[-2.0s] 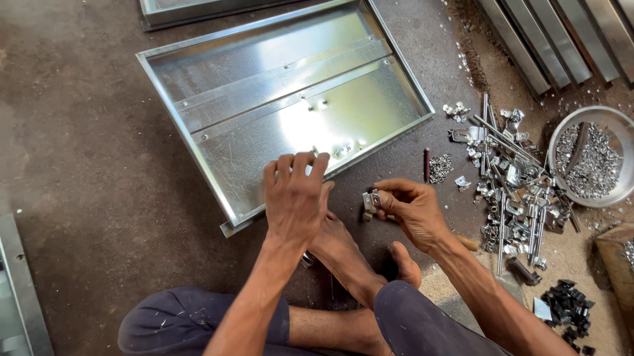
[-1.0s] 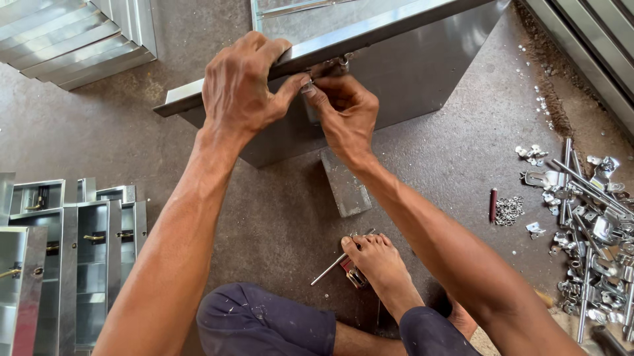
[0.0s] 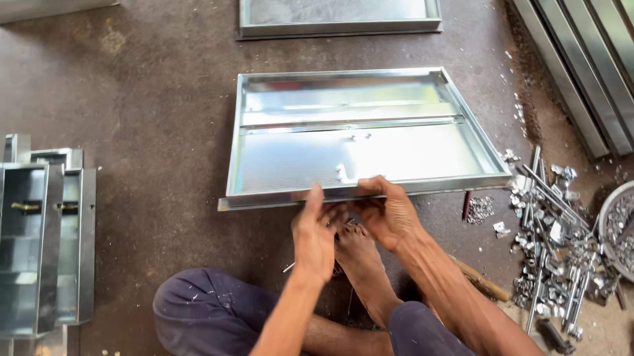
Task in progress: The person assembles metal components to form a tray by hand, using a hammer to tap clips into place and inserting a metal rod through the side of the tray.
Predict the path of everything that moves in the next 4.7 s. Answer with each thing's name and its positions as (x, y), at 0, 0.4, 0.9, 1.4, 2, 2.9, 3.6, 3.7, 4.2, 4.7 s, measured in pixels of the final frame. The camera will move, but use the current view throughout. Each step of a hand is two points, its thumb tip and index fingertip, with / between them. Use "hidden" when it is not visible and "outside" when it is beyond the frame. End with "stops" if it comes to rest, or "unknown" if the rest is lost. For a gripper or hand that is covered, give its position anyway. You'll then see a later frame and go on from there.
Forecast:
galvanized metal tray: (357, 136) (348, 122) (337, 153) (344, 149) (347, 143) (344, 158) (349, 136) (348, 132) (351, 143) (357, 129)
wooden-handled hammer: (466, 272) (466, 272) (430, 251) (451, 281) (393, 224) (442, 271) (451, 258) stops
rectangular steel block: (345, 179) (345, 179) hidden hidden hidden hidden (342, 213) (336, 220) (332, 219) (326, 218)
left hand: (322, 196)/(335, 197) (316, 173)/(316, 168) (333, 229)/(331, 215) (330, 230)/(334, 223) (332, 227)/(333, 224) (327, 228)/(326, 227) (303, 167)/(317, 167) (298, 175)/(309, 175) (295, 207)/(323, 195) (242, 157)/(245, 170)
right hand: (365, 182)/(362, 182) (373, 166)/(374, 166) (419, 218)/(432, 206) (478, 314)/(472, 299) (411, 255)/(403, 250) (453, 292)/(455, 293) (307, 190)/(313, 166) (315, 220)/(315, 192) (342, 208)/(343, 186) (407, 227)/(423, 196)

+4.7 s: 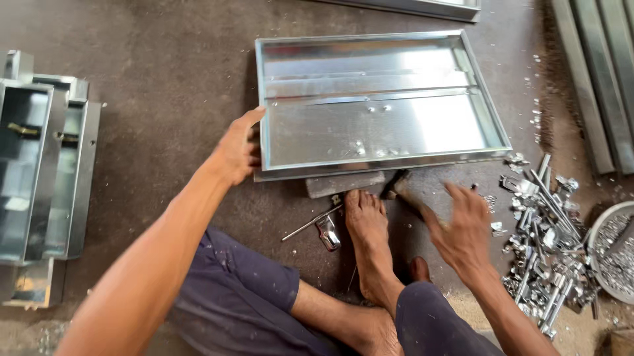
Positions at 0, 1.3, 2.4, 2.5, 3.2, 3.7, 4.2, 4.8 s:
galvanized metal tray: (376, 104) (369, 99) (378, 31) (356, 78) (398, 124) (379, 143) stops
wooden-handled hammer: (424, 211) (419, 189) (463, 267) stops
small metal latch clip: hidden hidden (363, 27) (320, 19) (314, 88) (318, 161) stops
metal latch rod with hasp: (319, 223) (319, 223) (319, 223) (319, 223) (319, 231) (268, 188) (279, 176) (280, 170)
left hand: (262, 109)/(260, 125) (310, 147)/(283, 140) (318, 51)/(282, 61) (301, 31)/(271, 76) (340, 220)/(341, 211) (272, 181)/(274, 173) (278, 169)/(275, 164) (273, 171)/(269, 163)
right hand: (419, 207)/(441, 178) (446, 234)/(440, 250) (382, 252)/(389, 215) (375, 273)/(375, 214) (512, 216)/(477, 180) (464, 271)/(457, 268) (514, 214)/(517, 216) (516, 188)/(520, 179)

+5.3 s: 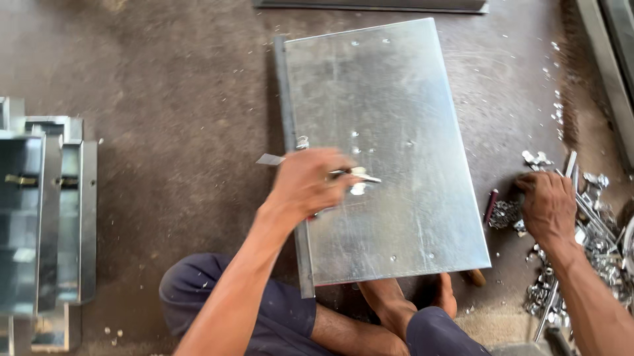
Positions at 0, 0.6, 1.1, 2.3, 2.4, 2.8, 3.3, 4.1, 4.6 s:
galvanized metal tray: (378, 156) (378, 156) (378, 156) (378, 156) (378, 156) (378, 156) (378, 156) (406, 141) (438, 147)
metal latch rod with hasp: (327, 173) (360, 145) (337, 147) (330, 144) (328, 145) (330, 145) (330, 148) (425, 134) (407, 174)
left hand: (354, 179)/(349, 171) (393, 146)/(396, 138) (360, 147)/(359, 139) (356, 148)/(355, 135) (356, 147)/(354, 135) (353, 147)/(355, 137) (353, 150)/(356, 140) (405, 257)/(371, 138) (409, 251)/(416, 236)
right hand: (525, 181)/(524, 180) (508, 164)/(504, 163) (399, 132)/(395, 128) (376, 121)/(378, 115) (379, 131)/(376, 126) (366, 148)/(378, 132) (363, 151)/(372, 130) (447, 147)/(445, 123) (415, 212)/(417, 202)

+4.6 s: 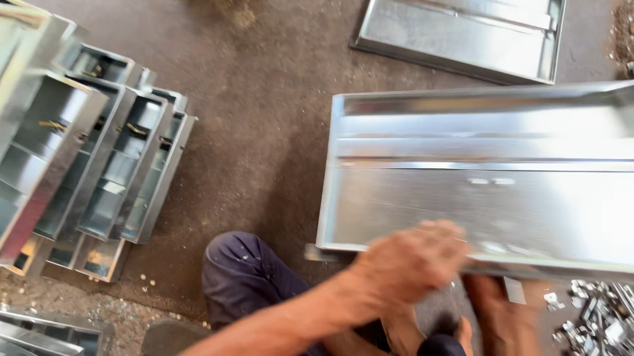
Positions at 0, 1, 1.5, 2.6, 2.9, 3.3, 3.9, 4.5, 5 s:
galvanized metal tray: (485, 178) (396, 184) (390, 145) (372, 164) (375, 155) (379, 155) (380, 155) (408, 176) (412, 162)
wooden-handled hammer: (489, 302) (489, 302) (489, 302) (472, 289) (443, 218) (457, 191) (495, 254) (507, 180) (510, 176)
metal latch rod with hasp: (451, 199) (409, 255) (394, 202) (385, 247) (388, 241) (390, 241) (390, 240) (424, 259) (415, 244)
left hand: (444, 256)/(453, 245) (369, 200)/(380, 196) (353, 154)/(371, 148) (356, 193)/(372, 190) (360, 190)/(376, 187) (362, 187)/(377, 185) (363, 184)/(378, 182) (381, 200)/(398, 199) (379, 198)/(398, 197)
right hand: (449, 240)/(453, 233) (416, 249)/(429, 233) (407, 210)/(418, 200) (488, 341)/(501, 333) (456, 260)/(450, 275) (453, 236)/(440, 247) (473, 262)/(469, 266) (478, 238)/(498, 240) (468, 228)/(488, 230)

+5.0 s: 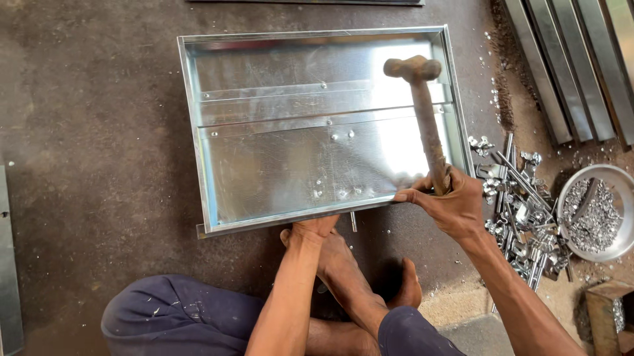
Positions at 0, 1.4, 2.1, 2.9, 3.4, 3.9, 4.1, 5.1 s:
galvanized metal tray: (325, 127) (343, 130) (358, 150) outside outside outside outside outside
galvanized metal tray: (317, 2) (317, 2) (317, 2) (317, 2) (317, 2) (317, 2) (317, 2) outside
wooden-handled hammer: (428, 129) (430, 208) (408, 232) (397, 199) stops
rectangular steel block: hidden hidden hidden (304, 102) (304, 102) (304, 102) (304, 102) (314, 155)
metal latch rod with hasp: (354, 222) (368, 208) (368, 202) outside hidden hidden hidden hidden
left hand: (303, 180)/(322, 172) (321, 207)/(359, 165) (318, 191)/(341, 170) (410, 174)/(431, 133) (399, 178)/(417, 139) (403, 179)/(420, 140) (408, 182)/(423, 144) (287, 186)/(313, 138)
right hand: (400, 193)/(419, 188) (424, 208)/(415, 229) (434, 269)/(444, 269) outside outside outside outside outside

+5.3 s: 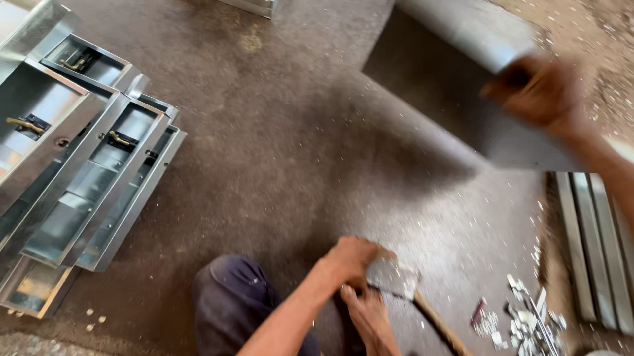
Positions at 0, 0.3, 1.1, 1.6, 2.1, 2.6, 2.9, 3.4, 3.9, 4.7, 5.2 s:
galvanized metal tray: (475, 84) (538, 126) (400, 246) (382, 222) (392, 212) stops
rectangular steel block: (388, 276) (386, 291) hidden hidden hidden hidden hidden hidden hidden hidden hidden
metal latch rod with hasp: hidden hidden hidden hidden hidden hidden hidden hidden (588, 314) (596, 338) (462, 280)
bunch of small metal clips: hidden hidden hidden hidden outside (483, 355) (485, 347) (479, 338) (465, 282) (417, 249) (417, 249)
left hand: (361, 291)/(394, 255) (373, 300)/(385, 270) (319, 291)/(309, 265) (306, 271)/(300, 249) (481, 354)/(475, 343) (502, 353)/(493, 353) outside/(498, 340) (501, 343)/(497, 340) (489, 286)/(487, 271) outside/(539, 321) (459, 298)/(454, 277)
right hand: (491, 89)/(505, 85) outside (494, 325)/(491, 329) (487, 299)/(478, 304) outside (578, 335)/(576, 329) (555, 348)/(558, 337) (561, 343)/(561, 333) (559, 306)/(573, 301) outside/(629, 324) (481, 313)/(482, 285)

